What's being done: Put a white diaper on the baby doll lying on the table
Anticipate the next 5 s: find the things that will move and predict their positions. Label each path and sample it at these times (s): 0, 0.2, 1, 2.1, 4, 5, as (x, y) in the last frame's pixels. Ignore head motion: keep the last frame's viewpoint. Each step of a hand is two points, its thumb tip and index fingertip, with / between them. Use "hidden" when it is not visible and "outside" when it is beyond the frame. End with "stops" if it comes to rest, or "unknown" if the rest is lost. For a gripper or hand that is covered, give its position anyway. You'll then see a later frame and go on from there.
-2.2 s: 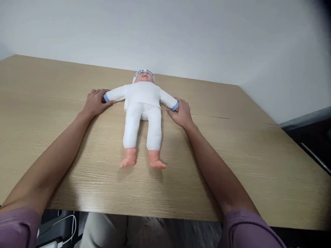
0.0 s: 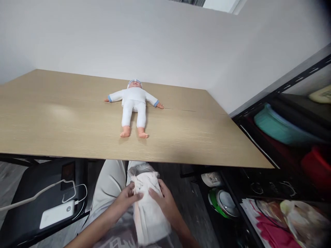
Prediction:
white diaper: (149, 205) (143, 197) (135, 175) (134, 157) (132, 122) (133, 122)
left hand: (144, 189)/(145, 185) (139, 217)/(136, 186) unknown
right hand: (149, 190)/(149, 185) (150, 210)/(153, 194) (146, 171)/(148, 159) (126, 156)/(128, 141) (146, 123)/(140, 119) (141, 131)/(138, 123)

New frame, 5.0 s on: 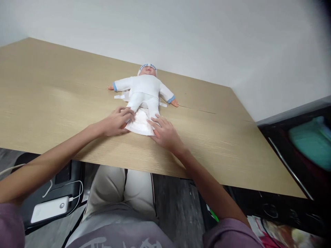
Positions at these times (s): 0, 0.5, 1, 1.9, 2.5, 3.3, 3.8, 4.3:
baby doll in white outfit: (144, 93) (146, 92) (144, 103) (143, 107) stops
white diaper: (141, 121) (146, 94) (143, 109) (142, 116) (142, 114) stops
left hand: (132, 130)/(134, 122) (143, 80)/(138, 84) (140, 90)/(131, 98) (160, 116)/(159, 105) (159, 116)/(159, 105) (137, 97)/(136, 94) (131, 97)/(130, 99) (129, 104)/(130, 99)
right hand: (149, 133)/(146, 121) (156, 84)/(154, 90) unknown

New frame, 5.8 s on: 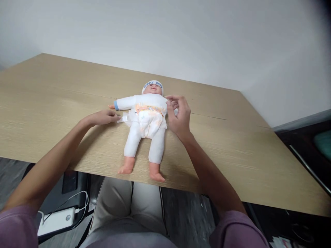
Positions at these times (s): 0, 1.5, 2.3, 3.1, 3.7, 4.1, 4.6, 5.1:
left hand: (124, 120)/(114, 123) (138, 98)/(134, 99) (149, 130)/(140, 127) (147, 128)/(139, 124) (146, 128)/(139, 123) (146, 123)/(144, 121) (146, 124)/(142, 123) (146, 124)/(141, 124)
right hand: (169, 102)/(166, 99) (148, 99)/(148, 105) (150, 130)/(153, 133) (151, 130)/(155, 126) (153, 126)/(155, 129) (155, 126)/(156, 128) (154, 128)/(157, 127) (151, 127)/(155, 131)

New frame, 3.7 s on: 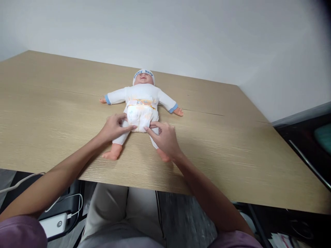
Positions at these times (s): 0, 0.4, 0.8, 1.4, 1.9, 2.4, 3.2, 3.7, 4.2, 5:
baby doll in white outfit: (141, 110) (141, 110) (141, 110) (141, 110) (141, 110) (141, 110) (149, 124) outside (138, 241) outside
white diaper: (141, 116) (140, 116) (141, 116) (140, 116) (140, 116) (140, 116) (151, 131) outside outside outside
left hand: (137, 127)/(131, 122) (136, 123)/(136, 120) (137, 123)/(133, 123) (136, 123)/(132, 124) (135, 118)/(134, 119) (121, 121)/(123, 114) (128, 117)/(117, 114) outside outside outside
right hand: (145, 125)/(147, 129) (146, 125)/(149, 128) (145, 127)/(149, 127) (143, 126)/(147, 131) (146, 125)/(151, 128) (159, 126)/(159, 121) (166, 112)/(166, 107) (164, 224)/(152, 208) (156, 212)/(152, 200) (161, 209)/(159, 212)

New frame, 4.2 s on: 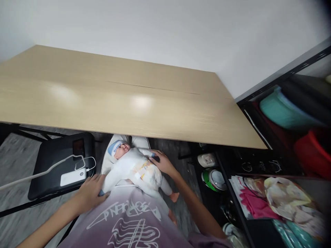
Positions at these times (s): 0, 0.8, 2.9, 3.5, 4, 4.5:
baby doll in white outfit: (139, 171) (141, 170) (132, 175) (132, 176) stops
white diaper: (146, 176) (149, 175) hidden hidden (144, 156) (144, 156)
left hand: (108, 191)/(107, 179) (144, 172)/(144, 172) (152, 187)/(157, 177) (153, 187)/(155, 177) (154, 195)/(153, 182) (148, 195)/(151, 181)
right hand: (150, 158)/(147, 153) (153, 156)/(153, 159) unknown

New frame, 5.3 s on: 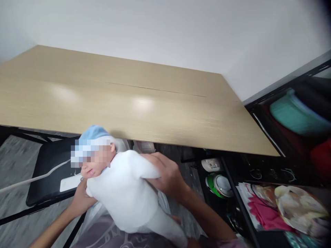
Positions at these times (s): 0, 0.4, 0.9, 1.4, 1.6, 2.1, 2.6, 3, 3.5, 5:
baby doll in white outfit: (136, 203) (148, 158) (146, 130) (144, 101) (143, 92) (145, 82) stops
white diaper: (144, 147) (144, 147) (144, 147) (144, 147) (144, 147) (144, 147) (144, 147) (144, 147) (144, 147) (146, 164)
left hand: (105, 189)/(104, 176) (124, 140)/(123, 131) (128, 116)/(118, 115) (130, 95)/(121, 92) (130, 86)/(121, 85) (128, 82)/(121, 76) (119, 84)/(116, 76) (114, 83)/(113, 81) (117, 82)/(113, 81) unknown
right hand: (142, 173)/(139, 156) (169, 138)/(171, 132) (166, 121)/(168, 117) (161, 97)/(163, 96) (159, 89)/(161, 89) (163, 87)/(167, 82) (169, 91)/(172, 86) (171, 90)/(172, 89) (172, 89)/(172, 87) (149, 157)/(150, 158)

